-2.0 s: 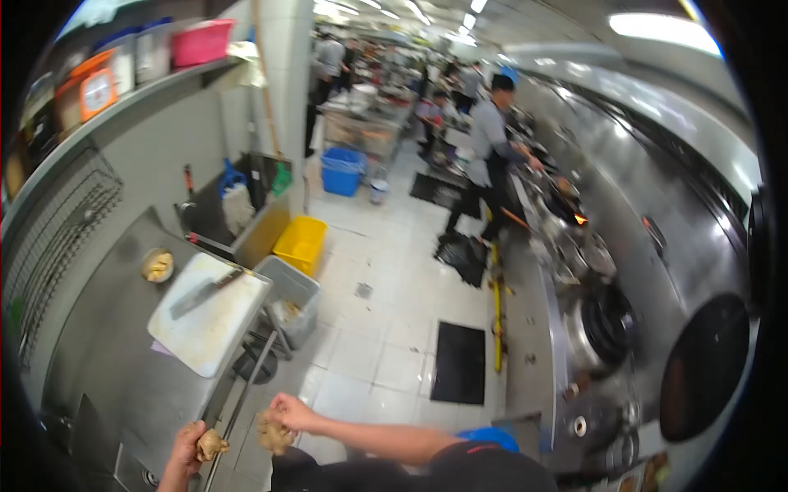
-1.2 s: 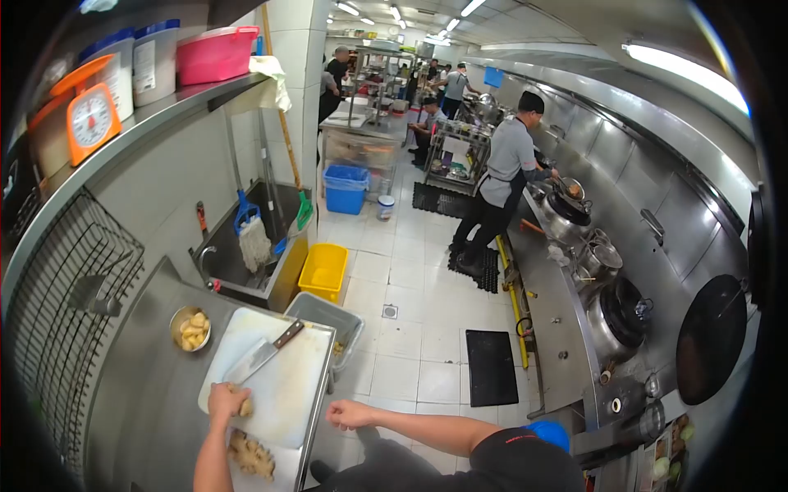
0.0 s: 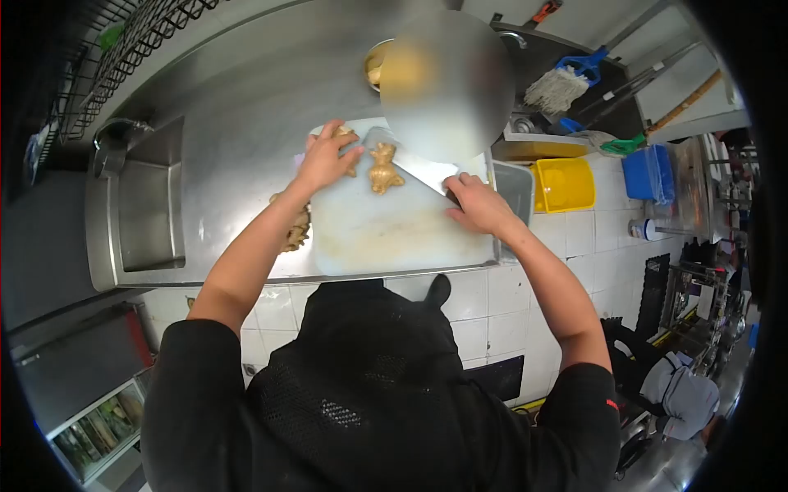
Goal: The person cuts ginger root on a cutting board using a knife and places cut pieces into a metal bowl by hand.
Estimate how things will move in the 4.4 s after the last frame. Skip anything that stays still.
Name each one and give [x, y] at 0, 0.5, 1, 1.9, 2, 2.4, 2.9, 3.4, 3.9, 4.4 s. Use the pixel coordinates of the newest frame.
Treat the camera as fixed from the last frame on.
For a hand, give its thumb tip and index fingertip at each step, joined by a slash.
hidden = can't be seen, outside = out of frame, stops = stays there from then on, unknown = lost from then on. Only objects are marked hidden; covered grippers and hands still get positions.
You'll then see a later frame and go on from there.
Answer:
cleaver with dark wooden handle: [421, 169] [656, 331] [601, 323] [499, 252] [487, 255] [457, 257] [439, 232] [536, 309] [558, 299] [487, 275]
medium ginger piece: [384, 171] [391, 195] [395, 200] [416, 213] [415, 215] [413, 213] [415, 217] [409, 222] [406, 217] [415, 214]
small branched ginger knob: hidden hidden hidden hidden hidden hidden [439, 209] [439, 178] [385, 141] [385, 141]
left hand: [358, 150]/[353, 133] [388, 214]/[398, 197] [402, 212]/[399, 188] [410, 215]/[406, 203] [413, 215]/[410, 202] [413, 214]/[413, 201] [411, 219]/[414, 204] [427, 185]/[436, 172] [406, 226]/[412, 209] [421, 220]/[420, 205]
right hand: [452, 204]/[450, 186] [511, 245]/[513, 225] [486, 269]/[485, 254] [470, 257]/[476, 249] [469, 259]/[477, 252] [457, 284]/[466, 275] [439, 239]/[440, 231] [488, 254]/[495, 242] [488, 257]/[495, 249] [463, 261]/[470, 255]

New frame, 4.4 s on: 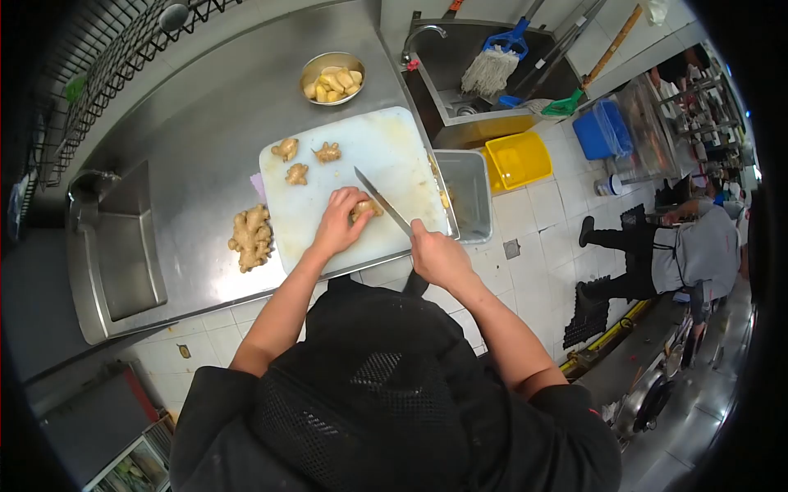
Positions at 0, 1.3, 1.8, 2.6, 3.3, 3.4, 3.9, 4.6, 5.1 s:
cleaver with dark wooden handle: [385, 204] [376, 186] [383, 203] [372, 203] [370, 203] [364, 192] [384, 208] [417, 203] [398, 205]
medium ginger piece: [364, 209] [362, 206] [363, 208] [363, 208] [366, 210] [365, 206] [359, 211] [347, 208] [368, 212]
left hand: [368, 211]/[365, 198] [361, 206]/[359, 193] [360, 206]/[360, 196] [357, 201]/[358, 193] [357, 200]/[352, 200] [356, 197]/[351, 197] [358, 201]/[355, 197] [361, 205]/[356, 195] [365, 206]/[362, 199]
right hand: [415, 239]/[420, 233] [398, 220]/[405, 213] [412, 245]/[416, 238] [406, 255]/[403, 242] [399, 250]/[398, 236] [389, 237]/[390, 223] [398, 242]/[403, 236] [423, 238]/[426, 228] [415, 246]/[419, 240]

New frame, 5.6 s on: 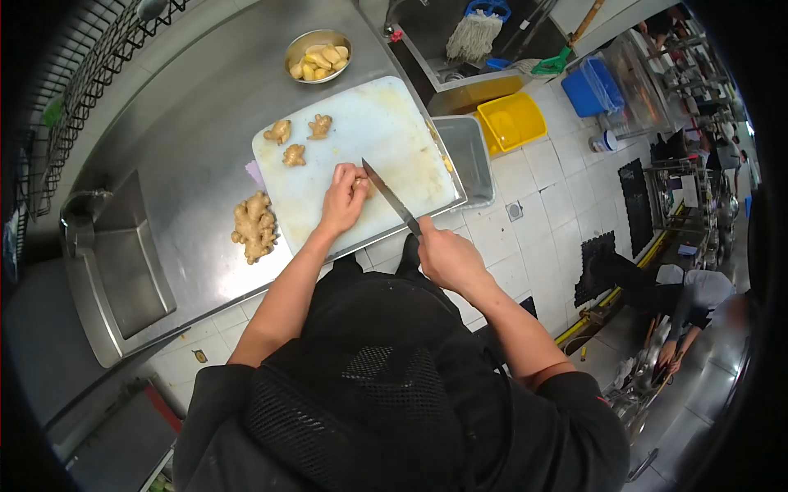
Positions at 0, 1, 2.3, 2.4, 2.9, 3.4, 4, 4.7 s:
cleaver with dark wooden handle: [392, 198] [405, 179] [423, 164] [397, 171] [394, 203] [378, 194] [368, 178] [380, 174]
left hand: [364, 179]/[363, 173] [367, 174]/[356, 167] [364, 201]/[360, 181] [364, 202]/[361, 182] [361, 194]/[360, 179] stops
right hand: [425, 241]/[429, 232] [431, 221]/[435, 212] [440, 198]/[435, 182] [426, 208]/[423, 192] [416, 231]/[413, 214] [419, 238]/[417, 216] [411, 221]/[409, 206] [414, 220]/[414, 211]

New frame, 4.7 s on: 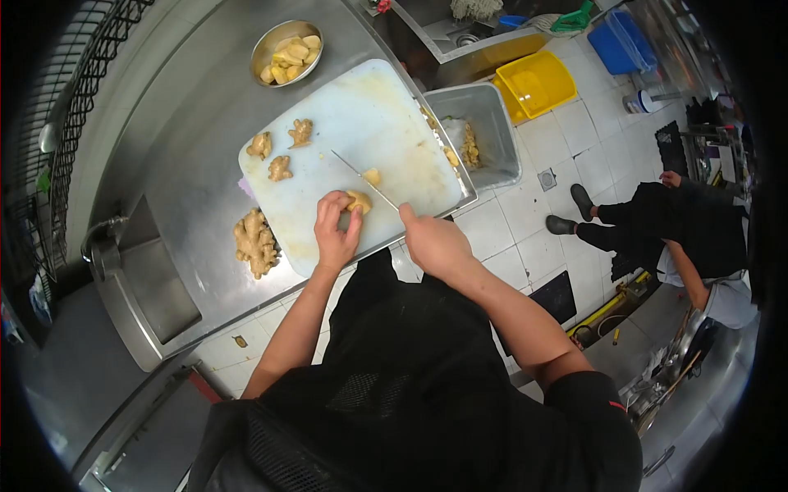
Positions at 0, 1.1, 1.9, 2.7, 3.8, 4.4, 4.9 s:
cleaver with dark wooden handle: [368, 182] [352, 209] [355, 183] [364, 205] [452, 139] [370, 193] [366, 221]
medium ginger piece: [357, 202] [346, 223] [360, 202] [352, 206] [352, 207] [358, 207] [353, 214]
right hand: [411, 233]/[411, 221] [390, 257]/[389, 230] [401, 232]/[400, 216] [412, 254]/[410, 230] [468, 191]/[471, 177] [418, 243]/[416, 226] [416, 272]/[416, 246]

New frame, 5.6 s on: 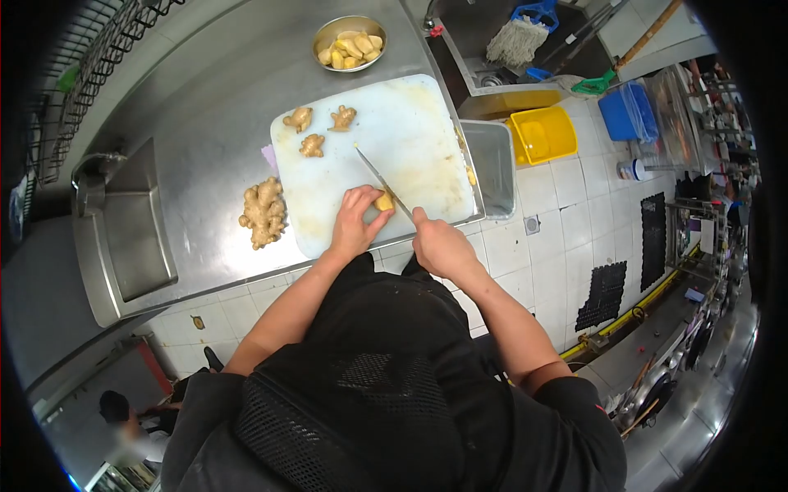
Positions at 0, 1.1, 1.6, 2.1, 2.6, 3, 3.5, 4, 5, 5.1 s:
cleaver with dark wooden handle: [385, 186] [394, 186] [391, 211] [392, 188] [398, 185] [406, 190] [422, 193] [412, 197] [406, 193] [390, 188]
medium ginger piece: [383, 200] [383, 202] [369, 207] [385, 202] [382, 201] [386, 201] [327, 235] [347, 223] [386, 201] [379, 200]
left hand: [388, 210]/[379, 191] [385, 202]/[380, 193] [380, 204]/[377, 195] [386, 201]/[379, 192] [383, 198]/[381, 187] [384, 201]/[379, 186] [329, 231]/[320, 217] [432, 200]/[430, 197] [388, 195]/[385, 184] [385, 197]/[383, 186]
right hand: [422, 234]/[423, 223] [427, 240]/[428, 223] [427, 262]/[431, 243] [413, 228]/[416, 215] [423, 231]/[425, 215] [433, 224]/[434, 212] [436, 234]/[437, 226] [431, 240]/[434, 225] [439, 234]/[434, 213] [434, 240]/[428, 214]

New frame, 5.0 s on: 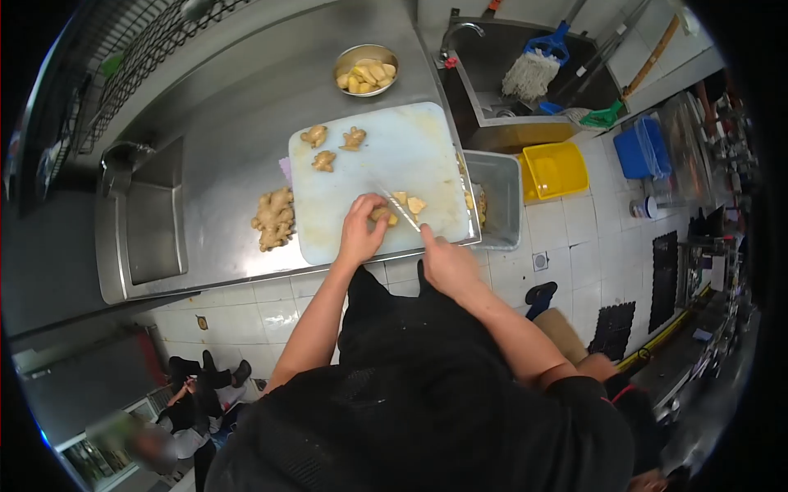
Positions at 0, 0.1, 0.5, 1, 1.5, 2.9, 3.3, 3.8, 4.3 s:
cleaver with dark wooden handle: [403, 210] [387, 205] [380, 213] [407, 209] [386, 228] [435, 195] [400, 201] [390, 210] [388, 211]
medium ginger piece: [383, 216] [377, 216] [370, 222] [383, 223] [374, 230] hidden hidden hidden hidden
small branched ginger knob: [353, 139] [353, 139] [353, 139] [353, 139] [353, 139] [371, 174] [374, 213] stops
left hand: [385, 211]/[383, 201] [384, 213]/[383, 203] [381, 218]/[377, 207] [375, 221]/[376, 210] [381, 231]/[372, 218] [378, 178]/[372, 163] [377, 216]/[366, 203] [379, 217]/[374, 201] [377, 218]/[374, 203]
right hand: [431, 252]/[428, 232] [426, 257]/[422, 232] [408, 260]/[407, 236] [433, 260]/[432, 235] [436, 270]/[425, 246] [443, 231]/[451, 234] [425, 236]/[430, 230] [427, 246]/[432, 238] [424, 252]/[428, 241]

